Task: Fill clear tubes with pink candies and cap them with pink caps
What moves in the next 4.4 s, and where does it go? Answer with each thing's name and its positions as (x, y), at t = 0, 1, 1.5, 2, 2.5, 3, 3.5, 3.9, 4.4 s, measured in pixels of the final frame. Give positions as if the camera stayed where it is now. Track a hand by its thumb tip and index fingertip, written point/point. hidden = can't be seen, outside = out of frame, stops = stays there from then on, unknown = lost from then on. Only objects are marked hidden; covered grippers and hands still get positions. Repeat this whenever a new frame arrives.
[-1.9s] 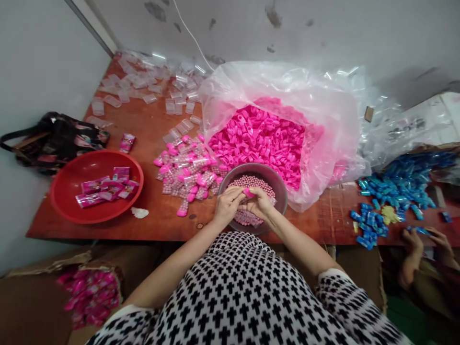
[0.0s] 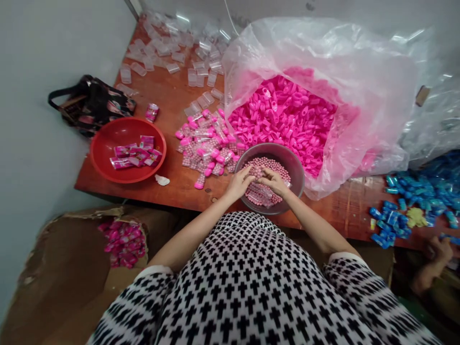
clear candy tube: (257, 178) (268, 176) (263, 170) (270, 168) (269, 175) (265, 179) (264, 175) stops
pink plastic cap: hidden hidden hidden (310, 155) (300, 158) (273, 176) (272, 171) stops
left hand: (253, 177)/(254, 167) (271, 176)/(269, 171) (271, 169)/(267, 166) (278, 168)/(276, 165) (278, 176)/(277, 172) (270, 182)/(271, 176) (267, 177)/(269, 170) (270, 177)/(272, 174) (267, 174)/(268, 170)
right hand: (259, 181)/(255, 170) (272, 182)/(269, 176) (310, 148)/(315, 149) (306, 157)/(310, 146) (296, 163)/(302, 152) (278, 179)/(276, 178) (275, 174)/(271, 164) (275, 180)/(270, 172) (287, 172)/(280, 166)

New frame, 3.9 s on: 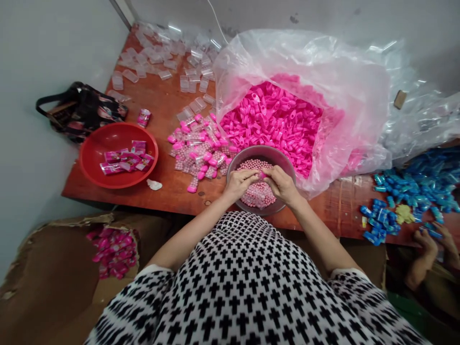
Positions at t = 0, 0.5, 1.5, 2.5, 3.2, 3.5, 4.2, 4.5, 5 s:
clear candy tube: (255, 177) (253, 175) (215, 162) hidden hidden hidden hidden hidden hidden
pink plastic cap: (262, 176) (262, 173) (224, 159) hidden hidden hidden hidden hidden hidden
clear candy tube: hidden hidden (252, 189) (247, 174) (241, 180) (235, 174) (246, 170) (244, 162) (253, 167)
pink plastic cap: hidden hidden hidden hidden hidden hidden hidden (289, 108) (263, 165)
left hand: (259, 178)/(261, 176) (256, 176)/(257, 172) (221, 159)/(220, 151) (249, 175)/(247, 177) (246, 175)/(245, 177) (238, 171)/(237, 168) (252, 169)/(250, 165) (251, 163)/(251, 158) (256, 168)/(259, 164)
right hand: (264, 181)/(259, 174) (274, 173)/(269, 168) (250, 192)/(250, 186) (250, 180)/(247, 170) (256, 171)/(256, 172) (242, 184)/(239, 177) (295, 117)/(289, 116) (289, 113)/(287, 109) (265, 171)/(254, 163)

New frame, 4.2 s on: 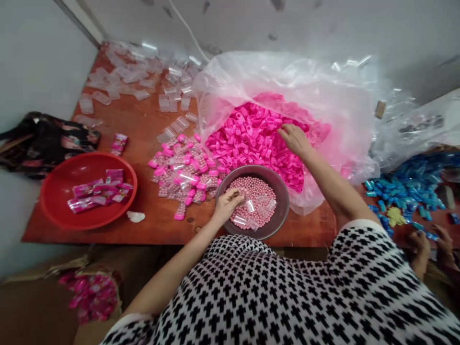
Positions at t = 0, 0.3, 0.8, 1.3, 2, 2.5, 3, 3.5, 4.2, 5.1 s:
clear candy tube: (238, 196) (235, 189) (245, 194) (246, 196) (247, 206) (247, 214) hidden hidden hidden hidden
pink plastic cap: hidden (279, 126) (256, 192) (260, 192) (256, 202) (255, 210) hidden hidden hidden hidden
clear candy tube: hidden hidden hidden hidden hidden hidden hidden (252, 198) (237, 199) (249, 196)
left hand: (244, 197)/(242, 190) (243, 191)/(243, 182) (248, 196)/(251, 190) (248, 201)/(249, 194) (251, 205)/(252, 196) (251, 212)/(254, 205) unknown
right hand: (285, 135)/(279, 133) (278, 131)/(277, 126) (258, 199)/(246, 191) (259, 200)/(256, 188) (261, 216)/(255, 200) (257, 210)/(250, 209) (249, 193)/(244, 192) (251, 200)/(253, 195) (236, 206)/(233, 197) (251, 203)/(249, 200)

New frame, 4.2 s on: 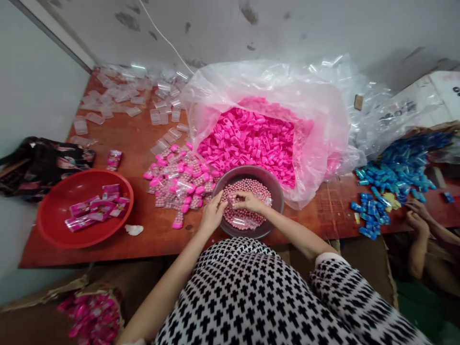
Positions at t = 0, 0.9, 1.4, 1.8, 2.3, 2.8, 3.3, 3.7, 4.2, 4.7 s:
clear candy tube: (231, 199) (242, 195) (234, 191) (231, 190) (238, 190) (241, 199) (233, 197) (237, 206) (230, 207) (191, 188)
pink plastic cap: hidden hidden hidden (271, 134) (243, 185) (247, 196) (241, 193) (244, 202) (239, 204) (198, 183)
left hand: (226, 201)/(226, 192) (240, 196)/(243, 190) (236, 191)/(237, 187) (234, 189)/(235, 185) (240, 190)/(243, 184) (245, 200)/(248, 195) (237, 197)/(238, 191) (240, 203)/(244, 199) (232, 206)/(235, 202) (200, 191)/(199, 184)
right hand: (232, 206)/(228, 198) (245, 201)/(243, 199) (272, 142)/(272, 138) (269, 133)/(272, 131) (246, 190)/(240, 181) (248, 202)/(242, 194) (254, 201)/(248, 192) (244, 199)/(241, 201) (240, 200)/(232, 207) (254, 192)/(253, 191)

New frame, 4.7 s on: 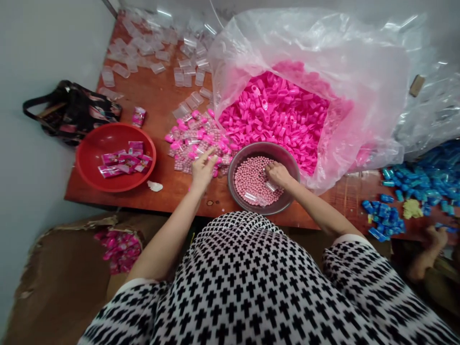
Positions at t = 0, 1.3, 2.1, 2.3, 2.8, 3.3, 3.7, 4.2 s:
clear candy tube: (271, 184) (260, 173) (247, 167) (246, 164) (242, 159) (235, 154) (241, 156) (246, 167)
pink plastic cap: hidden hidden hidden hidden hidden (263, 103) (248, 151) (252, 164)
left hand: (218, 159)/(217, 152) (261, 176)/(261, 170) (253, 167)/(253, 163) (252, 164)/(252, 162) (246, 160)/(247, 159) (239, 155)/(242, 153) (243, 158)/(246, 154) (252, 167)/(255, 164)
right hand: (268, 171)/(267, 171) (263, 179)/(261, 175) (290, 117)/(293, 113) (292, 117)/(295, 113) (264, 111)/(265, 108) (262, 102)/(265, 102) (249, 155)/(244, 151) (254, 168)/(250, 163)

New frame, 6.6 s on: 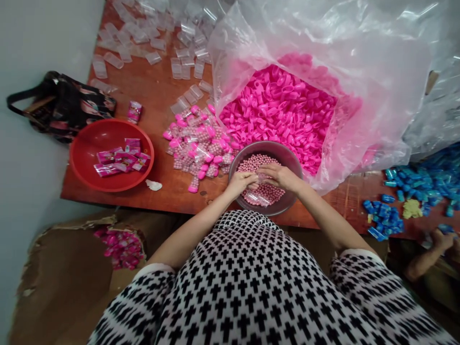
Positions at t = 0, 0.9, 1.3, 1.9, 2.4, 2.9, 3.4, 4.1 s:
clear candy tube: (259, 178) (249, 177) (257, 177) (256, 179) (242, 170) (241, 159) (251, 166) (247, 170)
pink plastic cap: hidden hidden hidden hidden (284, 124) (270, 115) (259, 162) (256, 167)
left hand: (260, 177)/(259, 178) (241, 177)/(243, 167) (257, 180)/(258, 173) (256, 182)/(258, 177) (247, 171)/(249, 166) (244, 160)/(245, 155) (252, 167)/(255, 162) (250, 172)/(250, 165)
right hand: (262, 183)/(257, 174) (249, 186)/(245, 174) (260, 183)/(257, 170) (258, 186)/(260, 183) (278, 127)/(277, 125) (268, 121)/(264, 116) (261, 167)/(255, 160) (266, 175)/(260, 164)

